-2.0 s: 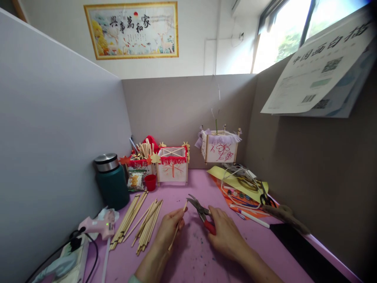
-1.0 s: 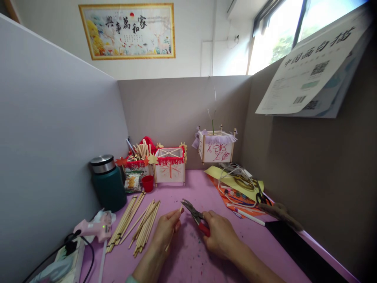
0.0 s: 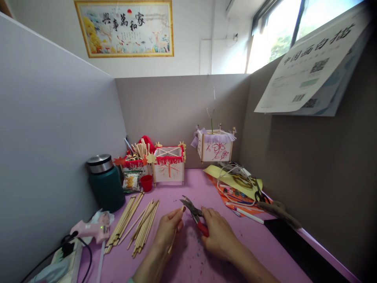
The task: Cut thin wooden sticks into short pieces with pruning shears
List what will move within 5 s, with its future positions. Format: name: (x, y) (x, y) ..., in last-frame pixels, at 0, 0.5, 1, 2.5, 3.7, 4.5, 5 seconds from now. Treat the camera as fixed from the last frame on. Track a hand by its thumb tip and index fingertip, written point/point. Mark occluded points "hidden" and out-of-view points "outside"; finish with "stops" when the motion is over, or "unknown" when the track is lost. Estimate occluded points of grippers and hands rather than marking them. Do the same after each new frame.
left hand: (187, 210)/(183, 222) (184, 210)/(180, 226) (186, 210)/(185, 219) (185, 208)/(180, 223) (183, 210)/(186, 217) (185, 209)/(183, 222) (181, 211)/(185, 209)
right hand: (206, 236)/(201, 208) (208, 228)/(202, 220) (206, 234)/(200, 209) (208, 234)/(201, 218) (207, 234)/(203, 222) (206, 232)/(202, 222) (209, 228)/(207, 224)

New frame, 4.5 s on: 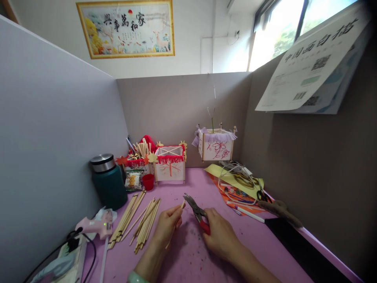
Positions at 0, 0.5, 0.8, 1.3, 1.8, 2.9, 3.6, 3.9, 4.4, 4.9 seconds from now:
thin wooden stick: (176, 224) (174, 222) (173, 220) (155, 207) (151, 204) (173, 218) stops
left hand: (185, 207)/(183, 220) (181, 209)/(185, 207) (177, 208)/(182, 206) (165, 204)/(164, 202) (154, 203)/(155, 209) (185, 210)/(187, 209) (180, 210)/(183, 211) (183, 210)/(186, 213) (184, 212)/(185, 211) (182, 210)/(186, 208)
right hand: (206, 229)/(203, 220) (209, 226)/(207, 222) (210, 224)/(208, 220) (209, 228)/(208, 223) (210, 230)/(206, 221) (208, 231)/(202, 212) (209, 229)/(204, 216) (208, 231)/(203, 217) (209, 230)/(206, 227) (210, 231)/(204, 220)

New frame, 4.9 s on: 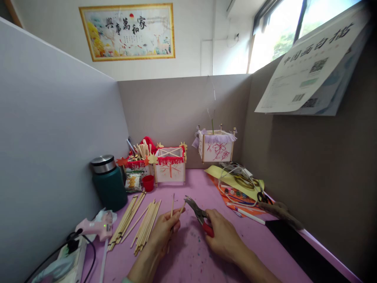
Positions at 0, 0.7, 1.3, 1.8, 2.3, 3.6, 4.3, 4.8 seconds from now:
left hand: (182, 211)/(185, 210) (182, 209)/(184, 209) (184, 211)/(186, 210) (182, 212)/(183, 212) (175, 205)/(174, 209) (181, 211)/(186, 208) (184, 210)/(184, 205) (181, 210)/(183, 206)
right hand: (210, 233)/(204, 222) (208, 231)/(204, 221) (207, 230)/(203, 218) (209, 230)/(206, 226) (203, 225)/(203, 219) (203, 227)/(203, 217) (204, 232)/(201, 223) (206, 231)/(207, 226)

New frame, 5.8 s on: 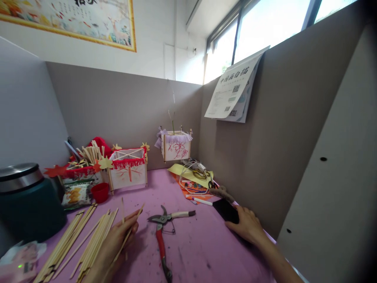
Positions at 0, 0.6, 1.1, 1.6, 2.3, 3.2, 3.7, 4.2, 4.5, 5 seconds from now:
red-handled pruning shears: (163, 222) (163, 222) (163, 222) (163, 222) (163, 220) (152, 210) (173, 198) (174, 198) (169, 197) (159, 209)
thin wooden stick: (124, 227) (125, 226) (125, 225) (125, 225) (131, 226) (135, 224) (124, 230) (109, 224) (99, 221) (117, 228)
thin wooden stick: (128, 234) (129, 234) (129, 234) (130, 234) (132, 235) (140, 226) (121, 234) (109, 226) (102, 222) (118, 231)
thin wooden stick: hidden hidden hidden hidden hidden hidden hidden hidden (111, 220) (128, 232)
black smartphone: (231, 215) (226, 203) (230, 211) stops
left hand: (140, 215)/(142, 210) (141, 217)/(142, 212) (141, 217)/(143, 211) (140, 217)/(140, 210) (145, 215)/(146, 220) (146, 214)/(146, 223) (123, 208)/(130, 211) (82, 237)/(87, 234) (114, 212)/(115, 215) (135, 215)/(138, 213)
right hand: (230, 222)/(234, 208) (225, 208)/(230, 196) (245, 220)/(233, 209) (202, 210)/(193, 203) (180, 215)/(177, 214) (149, 239)/(155, 204) (174, 208)/(168, 199) (175, 206)/(165, 201) (168, 208)/(163, 201) (163, 226)/(158, 205)

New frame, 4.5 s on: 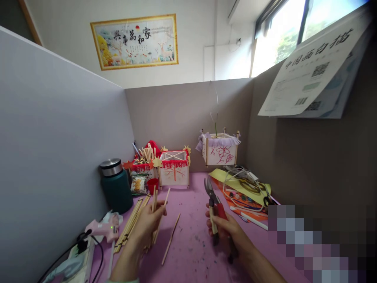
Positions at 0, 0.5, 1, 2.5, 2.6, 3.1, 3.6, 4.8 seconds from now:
red-handled pruning shears: (215, 204) (204, 214) (201, 216) (202, 217) (199, 220) (199, 222) (198, 220) (219, 207)
thin wooden stick: (154, 211) (167, 221) (170, 223) (171, 227) (171, 228) (171, 228) (170, 227) (168, 224)
thin wooden stick: (156, 212) (169, 224) (170, 226) (170, 230) (170, 230) (169, 231) (169, 229) (167, 228)
thin wooden stick: (163, 212) (177, 229) (177, 232) (173, 230) (172, 231) (172, 232) (173, 231) (192, 226)
left hand: (165, 206)/(165, 209) (182, 214)/(184, 213) (181, 213)/(185, 211) (180, 215)/(184, 212) (180, 214)/(183, 211) (180, 215)/(183, 210) (179, 212)/(183, 210) (180, 212)/(187, 217)
right hand: (214, 217)/(208, 207) (209, 234)/(202, 210) (211, 239)/(203, 211) (210, 239)/(204, 213) (210, 241)/(203, 214) (209, 244)/(201, 224) (208, 243)/(202, 214) (216, 223)/(211, 214)

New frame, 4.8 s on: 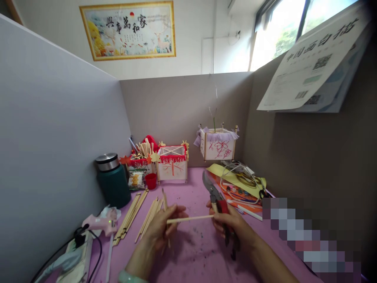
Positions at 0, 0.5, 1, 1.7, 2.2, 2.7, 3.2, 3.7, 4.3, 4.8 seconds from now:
red-handled pruning shears: (217, 200) (202, 209) (199, 212) (198, 214) (197, 214) (198, 214) (200, 213) (198, 216) (198, 215) (202, 211)
thin wooden stick: (167, 218) (168, 219) (168, 218) (169, 221) (170, 221) (170, 222) (168, 224) (169, 222) (170, 221) (138, 206)
thin wooden stick: (166, 221) (167, 222) (168, 221) (168, 222) (169, 223) (169, 222) (167, 225) (168, 224) (170, 223) (139, 207)
thin wooden stick: (190, 219) (172, 220) (172, 223) (172, 221) (172, 224) (172, 222) (171, 221) (171, 221) (173, 223) (142, 204)
left hand: (179, 206)/(186, 210) (180, 207)/(185, 203) (180, 207)/(183, 201) (179, 208)/(181, 201) (180, 209)/(181, 201) (179, 208)/(181, 201) (178, 208)/(177, 210) (178, 208)/(179, 205) (181, 210)/(183, 202) (150, 204)/(148, 198)
right hand: (214, 215)/(209, 207) (207, 226)/(201, 208) (207, 230)/(200, 209) (206, 232)/(200, 220) (205, 234)/(199, 215) (206, 232)/(202, 225) (206, 232)/(201, 222) (206, 234)/(201, 224) (207, 233)/(202, 224) (210, 230)/(206, 221)

